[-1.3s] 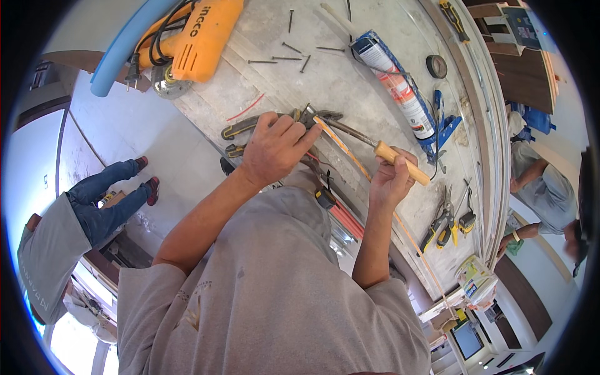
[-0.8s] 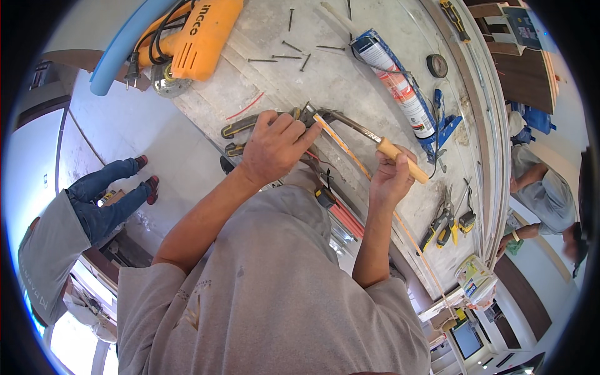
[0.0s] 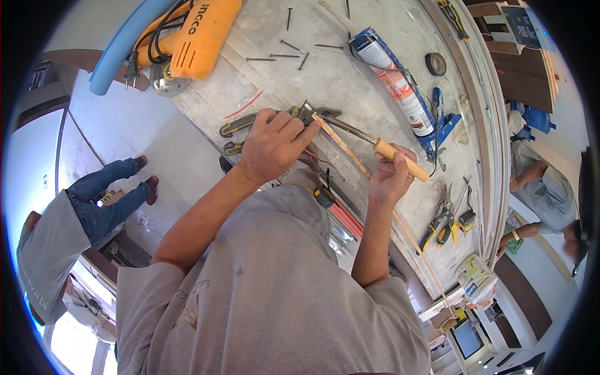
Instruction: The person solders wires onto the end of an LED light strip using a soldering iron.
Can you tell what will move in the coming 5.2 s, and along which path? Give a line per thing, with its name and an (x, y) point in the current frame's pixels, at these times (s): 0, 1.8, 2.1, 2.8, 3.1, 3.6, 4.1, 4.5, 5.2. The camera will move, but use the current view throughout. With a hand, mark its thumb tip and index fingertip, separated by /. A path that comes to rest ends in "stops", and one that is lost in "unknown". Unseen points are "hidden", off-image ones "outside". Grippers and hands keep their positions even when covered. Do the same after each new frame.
left hand: (303, 136)/(315, 123) (303, 137)/(316, 123) (303, 137)/(316, 123) (302, 136)/(316, 123) (302, 136)/(317, 123) (302, 136)/(316, 123) (303, 136)/(317, 123) (302, 138)/(318, 122) (293, 132)/(290, 111)
right hand: (400, 153)/(397, 144) (402, 153)/(398, 144) (401, 153)/(398, 145) (402, 153)/(398, 144) (401, 153)/(398, 145) (400, 151)/(397, 142) (404, 154)/(400, 144) (402, 154)/(399, 145) (397, 169)/(398, 157)

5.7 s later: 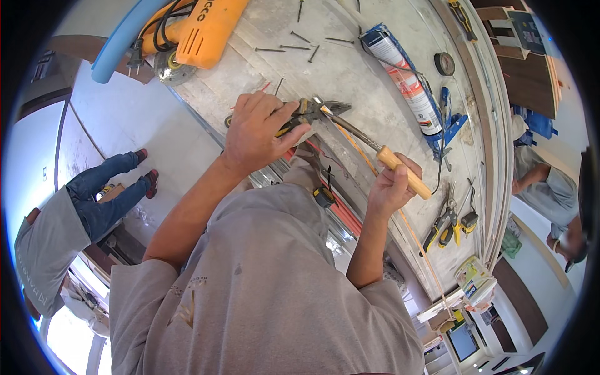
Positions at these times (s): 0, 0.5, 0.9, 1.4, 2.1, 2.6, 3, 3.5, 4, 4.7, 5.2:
soldering iron with wooden handle: (379, 151) (378, 150) (378, 149) (378, 149) (383, 152) (396, 153) (401, 151) (424, 105) (408, 101) (403, 98) (425, 111)
short black wire: (278, 87) (278, 87) (278, 87) (278, 87) (278, 87) (272, 80) (263, 86) (317, 113) (347, 138) (337, 146) (311, 141)
left hand: (301, 126)/(298, 104) (301, 126)/(297, 104) (301, 126)/(297, 104) (302, 126)/(298, 103) (302, 127)/(298, 102) (277, 103)/(292, 88) (255, 96)/(260, 76) (303, 118)/(306, 89) (336, 141)/(344, 111) (348, 148)/(355, 135) (330, 138)/(336, 125)
right hand: (401, 166)/(403, 156) (399, 164)/(402, 154) (399, 164)/(402, 154) (400, 163)/(401, 153) (405, 166)/(404, 155) (421, 169)/(412, 156) (424, 169)/(416, 156) (434, 150)/(439, 127) (377, 141)/(412, 125) (369, 139)/(412, 126) (381, 153)/(422, 142)

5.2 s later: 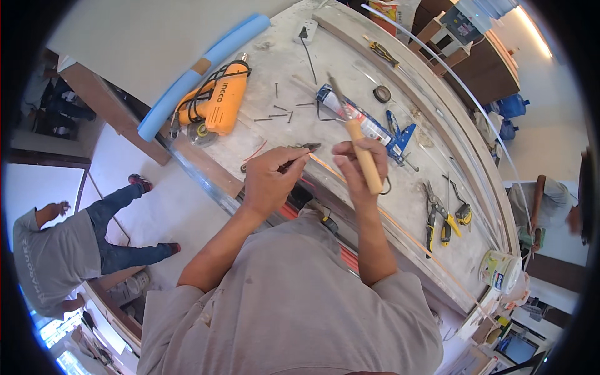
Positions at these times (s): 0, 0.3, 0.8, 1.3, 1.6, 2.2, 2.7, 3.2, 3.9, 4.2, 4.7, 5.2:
soldering iron with wooden handle: (351, 120) (329, 121) (351, 124) (338, 112) (385, 123) (372, 168) (357, 174) (354, 174) stops
short black wire: (292, 162) (297, 166) (281, 163) (294, 160) (251, 156) (287, 145) stops
left hand: (302, 156)/(305, 149) (306, 160)/(308, 153) (296, 157)/(298, 153) (304, 158)/(307, 152) (264, 152)/(266, 147) (284, 145)/(287, 140) (280, 148)/(286, 142) stops
right hand: (336, 156)/(357, 139) (320, 156)/(338, 137) (344, 145)/(361, 132) (322, 156)/(342, 134) (396, 149)/(400, 134) (395, 178)/(384, 167) (380, 182)/(372, 171) (376, 180)/(369, 170) (373, 181)/(366, 171) stops

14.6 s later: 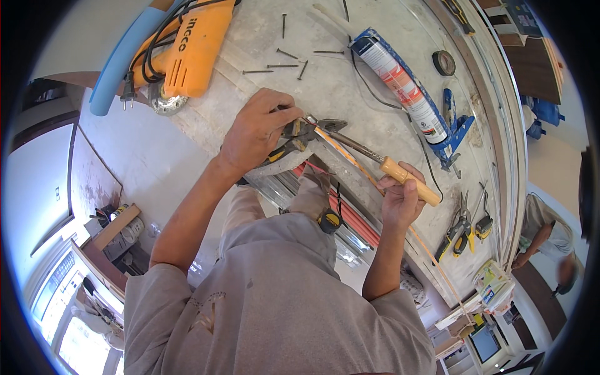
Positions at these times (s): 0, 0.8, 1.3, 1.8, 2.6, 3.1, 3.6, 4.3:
soldering iron with wooden handle: (383, 162) (385, 162) (384, 162) (384, 163) (390, 161) (391, 161) stops

